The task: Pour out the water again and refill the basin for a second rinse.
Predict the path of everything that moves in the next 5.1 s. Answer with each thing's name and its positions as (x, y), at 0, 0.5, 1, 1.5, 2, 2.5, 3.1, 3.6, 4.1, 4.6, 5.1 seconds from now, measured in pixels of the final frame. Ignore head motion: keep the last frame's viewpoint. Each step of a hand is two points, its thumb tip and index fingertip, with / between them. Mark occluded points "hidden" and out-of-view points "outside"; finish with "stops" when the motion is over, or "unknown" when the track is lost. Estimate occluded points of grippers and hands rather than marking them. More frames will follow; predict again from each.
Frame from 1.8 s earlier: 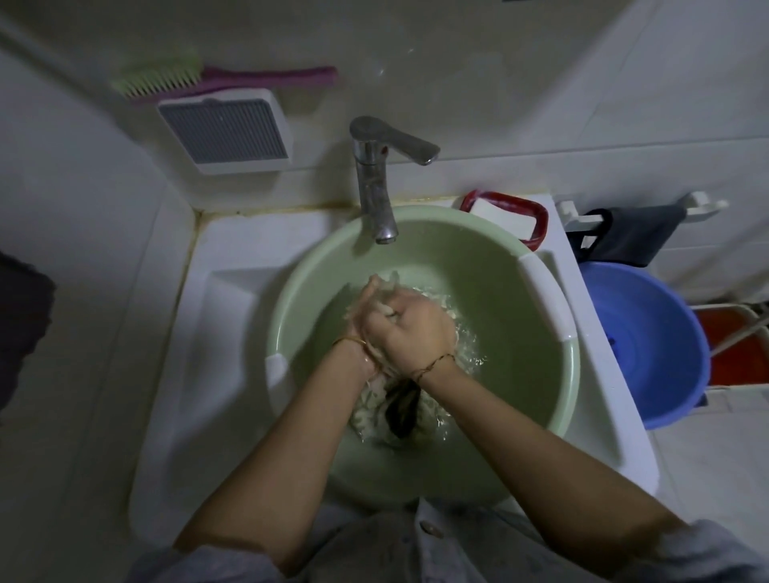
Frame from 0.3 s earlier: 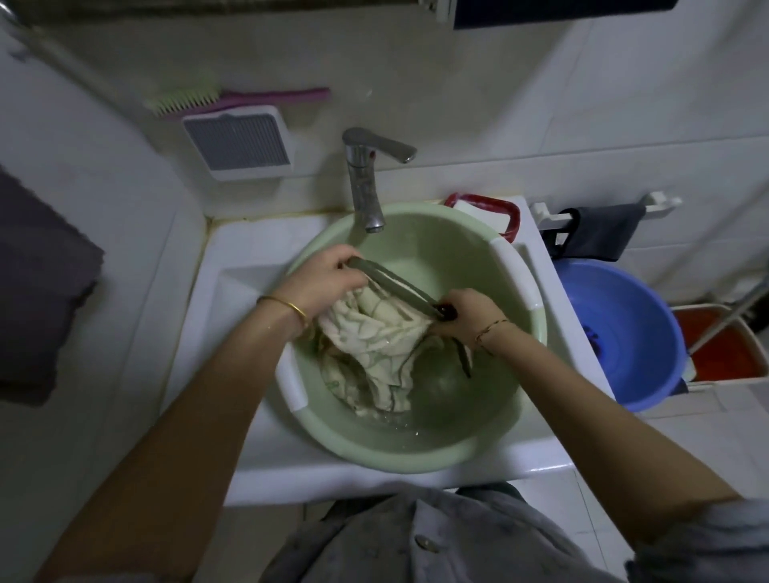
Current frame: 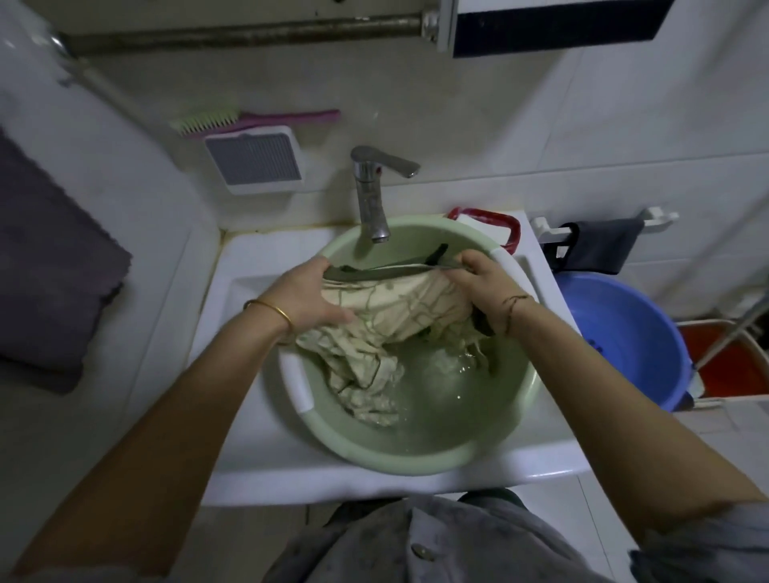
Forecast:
cream shirt with green print: (384, 319) (389, 339) (394, 330) (406, 257) (406, 326) (409, 367) (395, 357) (411, 352) (406, 365) stops
left hand: (355, 312)/(343, 275) (360, 344)/(350, 313) (351, 319)/(353, 297) (369, 209)/(368, 184) (370, 285)/(369, 259) (387, 329)/(387, 300) (371, 299)/(384, 299) (389, 291)/(390, 305) (381, 345)/(381, 311) (385, 287)/(401, 293) (392, 331)/(385, 295)
right hand: (441, 266)/(446, 273) (455, 298)/(448, 303) (459, 305)/(458, 312) (459, 164)/(420, 178) (456, 258)/(450, 261) (437, 327)/(430, 294) (385, 303)/(394, 310) (425, 274)/(434, 282) (413, 334)/(413, 295) (379, 284)/(383, 308) (411, 338)/(404, 294)

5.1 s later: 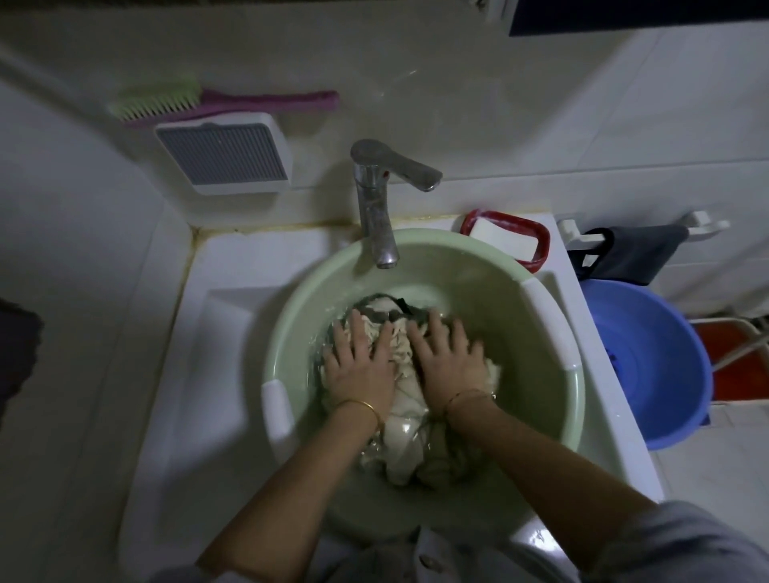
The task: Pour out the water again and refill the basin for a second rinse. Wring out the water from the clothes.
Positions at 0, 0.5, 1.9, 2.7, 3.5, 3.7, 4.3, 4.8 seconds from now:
cream shirt with green print: (407, 399) (401, 402) (406, 400) (405, 412) (430, 398) (422, 358) (445, 308) (421, 354)
left hand: (396, 359)/(389, 316) (376, 341)/(377, 318) (375, 341)/(343, 333) (368, 362)/(376, 338) (369, 339)/(346, 258) (426, 457)/(361, 318) (329, 296)/(348, 298) (403, 279)/(436, 257)
right hand: (417, 366)/(410, 316) (403, 357)/(408, 342) (437, 346)/(439, 327) (424, 370)/(409, 334) (411, 254)/(412, 271) (427, 174)/(408, 211) (597, 177)/(556, 198) (484, 349)/(433, 403)

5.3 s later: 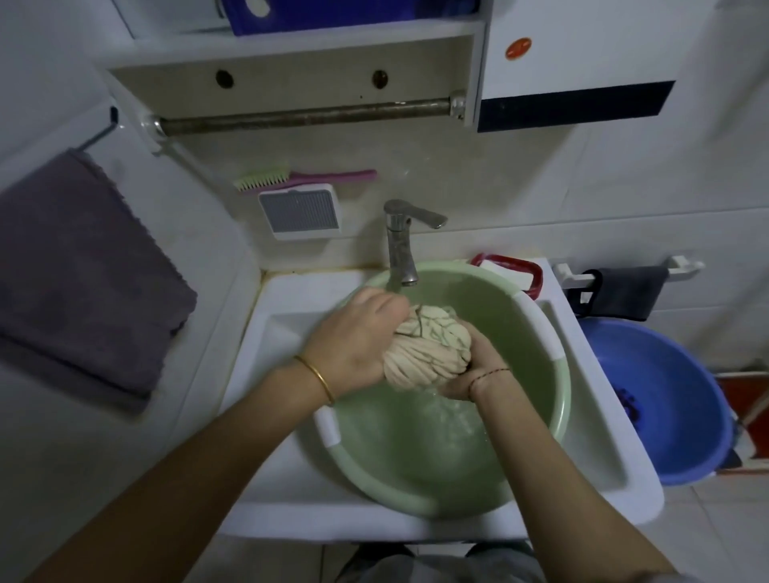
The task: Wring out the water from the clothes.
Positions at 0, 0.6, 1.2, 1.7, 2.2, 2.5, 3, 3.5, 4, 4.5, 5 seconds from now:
cream shirt with green print: (425, 346) (429, 352) (433, 336) (443, 339) (445, 364) (442, 375) (437, 375) (439, 356) (442, 359) (425, 364) (437, 361)
left hand: (409, 347)/(403, 320) (413, 396)/(419, 328) (418, 315)/(428, 331) (405, 297)/(436, 329) (404, 265)/(432, 272) (429, 268)/(430, 288) (415, 270)/(420, 289) (398, 247)/(431, 294) (451, 272)/(447, 238) (416, 243)/(410, 277) (444, 335)/(448, 277)
right hand: (435, 315)/(408, 326) (439, 317)/(426, 333) (427, 327)/(436, 318) (439, 320)/(440, 305) (424, 353)/(409, 348) (415, 356)/(419, 355) (410, 338)/(419, 325) (419, 313)/(420, 292) (444, 293)/(429, 301) (420, 272)/(402, 301) (469, 274)/(438, 288)

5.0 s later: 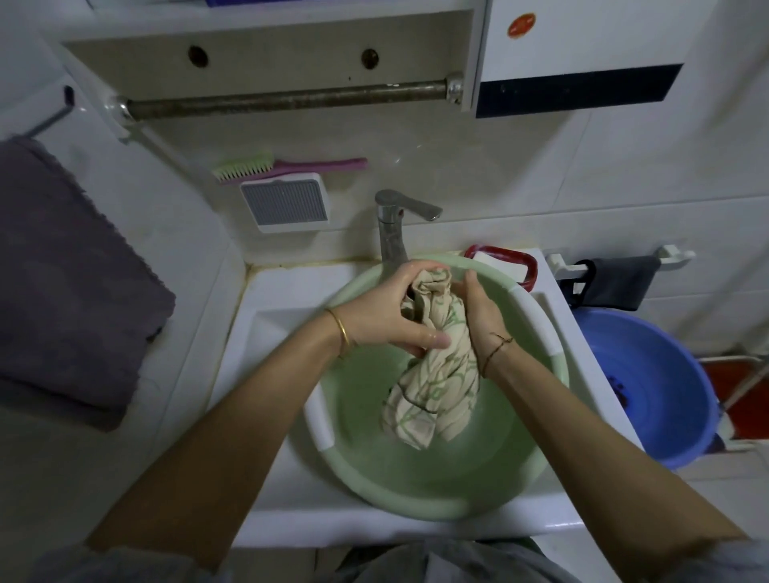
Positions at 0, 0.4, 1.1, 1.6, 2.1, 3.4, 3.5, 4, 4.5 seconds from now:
cream shirt with green print: (435, 361) (430, 354) (427, 344) (424, 325) (427, 339) (425, 343) (427, 343) (431, 346) (399, 311)
left hand: (443, 335)/(446, 272) (444, 305)/(447, 276) (449, 289)/(469, 270) (411, 313)/(405, 281) (398, 316)/(401, 311) (368, 293)/(426, 333) (375, 301)/(423, 333) (424, 329)/(435, 341) (384, 275)/(376, 264)
right hand: (467, 269)/(434, 284) (446, 306)/(423, 314) (403, 370)/(391, 407) (448, 296)/(413, 314) (436, 296)/(433, 310) (448, 298)/(454, 298) (455, 299)/(455, 294) (460, 299)/(462, 304) (430, 314)/(403, 340)

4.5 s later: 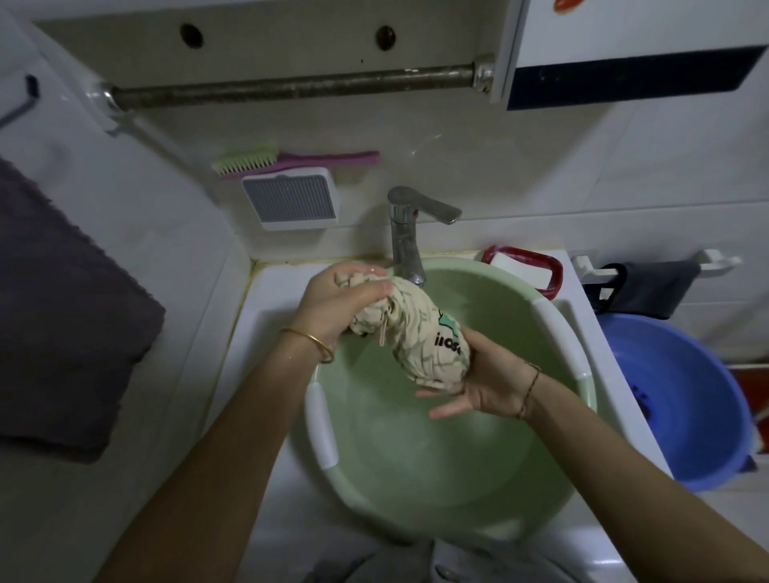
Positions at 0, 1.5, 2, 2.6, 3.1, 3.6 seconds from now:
cream shirt with green print: (411, 325) (402, 348) (413, 306) (426, 334) (426, 323) (426, 319)
left hand: (395, 287)/(387, 274) (424, 316)/(442, 309) (401, 276)/(384, 271) (415, 317)/(396, 310) (440, 298)/(435, 321) (421, 287)/(453, 300)
right hand: (445, 328)/(414, 354) (409, 314)/(424, 316) (453, 302)/(450, 280) (445, 300)/(460, 305) (401, 372)/(404, 388) (446, 283)/(464, 270)

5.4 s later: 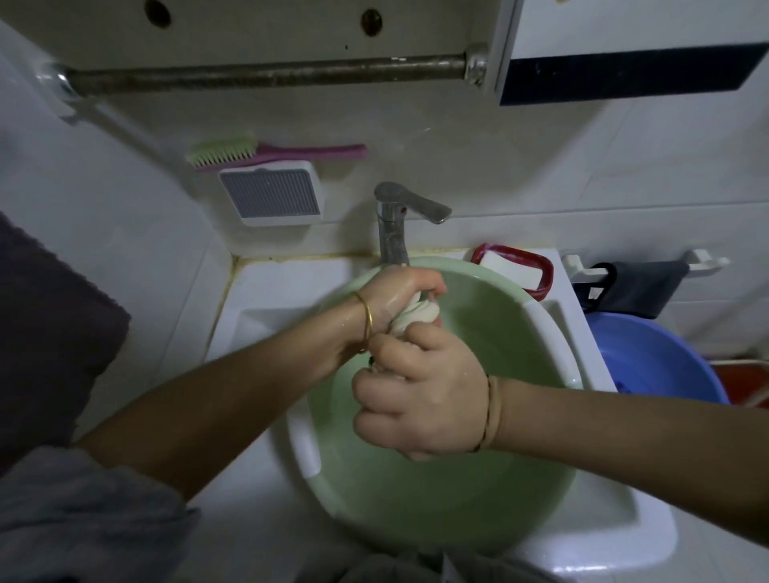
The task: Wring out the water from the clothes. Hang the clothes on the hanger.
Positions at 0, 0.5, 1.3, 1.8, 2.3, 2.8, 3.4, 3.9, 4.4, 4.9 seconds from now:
cream shirt with green print: hidden hidden (463, 324) (643, 311) outside outside outside outside outside outside

